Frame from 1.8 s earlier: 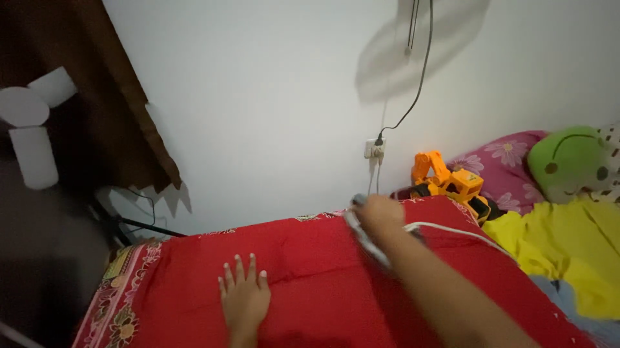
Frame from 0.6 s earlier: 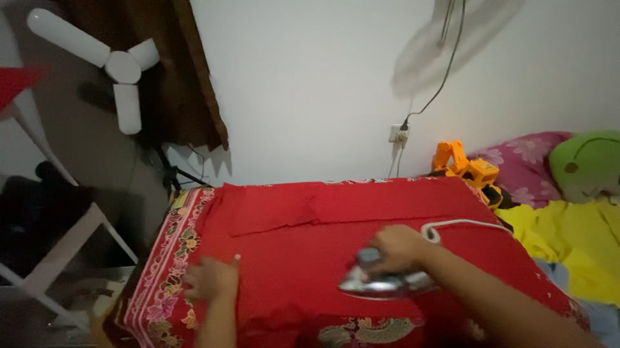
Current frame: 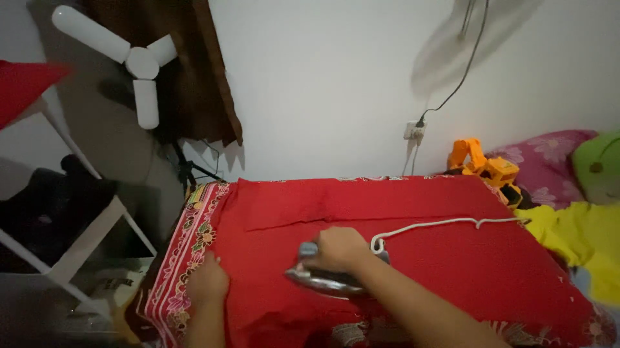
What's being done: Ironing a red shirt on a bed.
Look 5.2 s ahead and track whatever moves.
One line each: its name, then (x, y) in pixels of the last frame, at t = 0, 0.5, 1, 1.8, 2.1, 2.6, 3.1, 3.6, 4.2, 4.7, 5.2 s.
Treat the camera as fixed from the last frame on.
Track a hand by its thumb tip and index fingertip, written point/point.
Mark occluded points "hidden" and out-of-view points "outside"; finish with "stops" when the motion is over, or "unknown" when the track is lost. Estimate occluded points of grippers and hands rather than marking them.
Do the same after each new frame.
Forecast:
gray and silver clothes iron: (335, 272) (330, 255) (331, 259) (266, 253) (248, 266) (267, 274) (330, 274) (404, 248) (377, 296) (408, 305) (424, 267)
left hand: (214, 259)/(208, 264) (215, 260)/(210, 264) (212, 260)/(208, 262) (204, 259)/(202, 266) (195, 258)/(197, 263) (195, 254)/(196, 260) (245, 238)/(238, 236) (281, 242)/(259, 235) (288, 252)/(262, 240) (288, 251)/(263, 242) (346, 239)/(336, 230)
right hand: (303, 270)/(324, 257) (295, 254)/(315, 241) (298, 251)/(318, 239) (229, 248)/(250, 235) (216, 264)/(237, 249) (232, 279)/(257, 263) (292, 264)/(316, 255) (371, 221)/(398, 226) (347, 297)/(362, 280) (378, 312)/(391, 289) (390, 240)/(410, 241)

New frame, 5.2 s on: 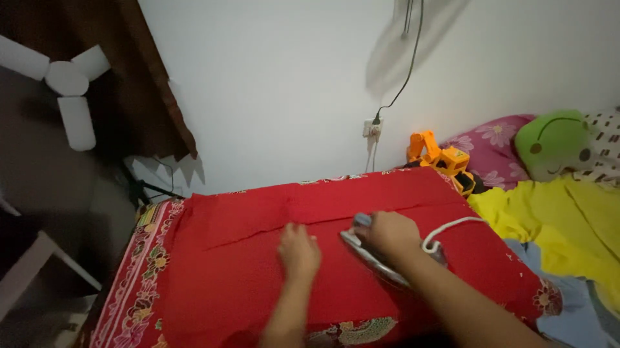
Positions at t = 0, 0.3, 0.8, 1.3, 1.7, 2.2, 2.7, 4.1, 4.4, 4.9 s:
gray and silver clothes iron: (387, 255) (433, 231) (475, 222) (496, 239) (448, 272) (432, 275) (478, 260) (502, 281) (510, 279) (462, 275)
left hand: (311, 237)/(301, 229) (343, 232)/(330, 225) (339, 228)/(326, 212) (336, 231)/(328, 215) (340, 234)/(327, 227) (330, 234)/(330, 228) (323, 228)/(325, 227) stops
right hand: (353, 233)/(373, 231) (400, 203)/(424, 209) (447, 192)/(471, 197) (465, 219)/(474, 216) (422, 274)/(429, 254) (404, 280)/(414, 259) (447, 260)/(453, 238) (479, 300)/(484, 271) (490, 293)/(494, 265) (441, 283)/(448, 256)

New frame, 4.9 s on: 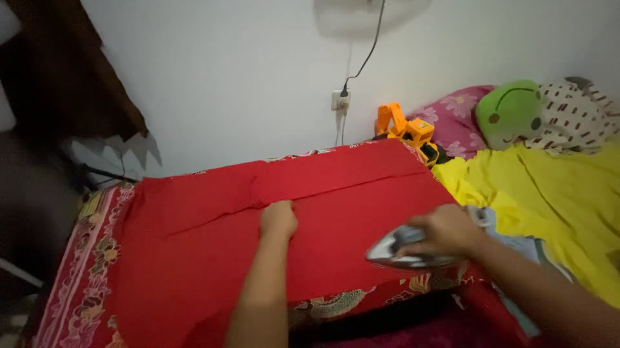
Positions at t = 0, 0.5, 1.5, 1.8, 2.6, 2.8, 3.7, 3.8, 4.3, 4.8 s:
gray and silver clothes iron: (422, 246) (346, 276) (324, 237) (375, 208) (291, 220) (319, 228) (414, 183) (411, 176) (396, 155) (400, 161)
left hand: (289, 211)/(290, 208) (290, 219)/(292, 210) (252, 212)/(253, 208) (277, 220)/(273, 203) (217, 208)/(214, 197) (230, 208)/(219, 201) (310, 189)/(296, 174) stops
right hand: (403, 256)/(410, 230) (317, 286)/(334, 258) (284, 229)/(308, 217) (345, 197)/(369, 192) (256, 217)/(280, 202) (285, 226)/(301, 212) (393, 152)/(418, 154) (392, 147)/(413, 148) (371, 138)/(378, 137) (376, 145)/(392, 139)

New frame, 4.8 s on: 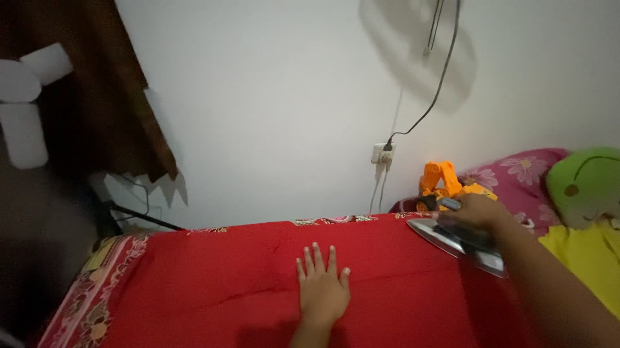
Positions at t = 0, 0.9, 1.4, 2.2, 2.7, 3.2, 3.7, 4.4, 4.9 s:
gray and silver clothes iron: (462, 238) (374, 214) (373, 211) (373, 211) (373, 211) (373, 211) (373, 211) (400, 213) (387, 317)
red collared shirt: (315, 288) (315, 288) (315, 288) (332, 322) (326, 296) (332, 280) (317, 279) (310, 287) (310, 287)
left hand: (346, 268)/(329, 246) (315, 311)/(305, 280) (246, 310)/(213, 291) outside (217, 299)/(215, 293) (170, 270)/(152, 252) (162, 295)/(130, 307) (188, 319)/(168, 309) (207, 302)/(176, 301)
right hand: (433, 216)/(450, 209) (393, 205)/(399, 200) (398, 307)/(396, 271) outside (480, 290)/(478, 269) (490, 250)/(489, 244) (470, 255)/(483, 240) (420, 202)/(415, 199) (404, 286)/(400, 293)

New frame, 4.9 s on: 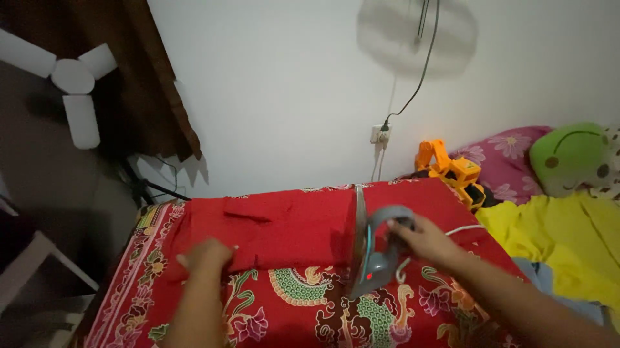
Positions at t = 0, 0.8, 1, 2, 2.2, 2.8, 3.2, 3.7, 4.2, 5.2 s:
gray and silver clothes iron: (378, 246) (402, 258) stops
red collared shirt: (315, 228) (315, 228) (315, 228) (321, 226) (321, 226) (331, 223) (321, 224) (318, 224) (315, 226) (320, 226)
left hand: (237, 247)/(212, 247) (229, 245)/(200, 245) (230, 246)/(198, 242) (198, 226)/(185, 223) (198, 208)/(190, 206) (213, 244)/(186, 245) (194, 264)/(170, 264) (189, 265)/(176, 270) (191, 270)/(171, 273) (183, 258)/(176, 261)
right hand: (391, 225)/(389, 233) (423, 221)/(412, 208) (418, 213)/(411, 198) (440, 199)/(443, 195) (439, 193)/(442, 186) (435, 222)/(443, 205) (456, 228)/(471, 232) (451, 229)/(465, 228) (444, 224)/(464, 209) (457, 216)/(472, 220)

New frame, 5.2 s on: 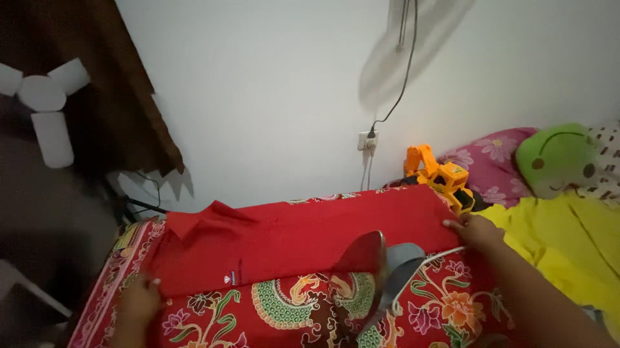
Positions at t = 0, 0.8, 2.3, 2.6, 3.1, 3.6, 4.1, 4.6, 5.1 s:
gray and silver clothes iron: (386, 276) (386, 276) (386, 276) (384, 270) (306, 291) (221, 273) (194, 278) (167, 277) (155, 281)
left hand: (158, 277)/(152, 281) (227, 261)/(214, 256) (213, 278)/(185, 270) (214, 279)/(168, 281) (175, 287)/(145, 289) (157, 291)/(146, 296) (153, 291)/(150, 301) (150, 291)/(148, 301) (146, 292)/(145, 299)
right hand: (444, 222)/(460, 225) (420, 224)/(424, 204) (417, 258)/(418, 222) (409, 267)/(398, 247) (314, 244)/(323, 236) (216, 253)/(239, 234) (196, 263)/(226, 250) (158, 259)/(188, 250) (146, 269)/(177, 255)

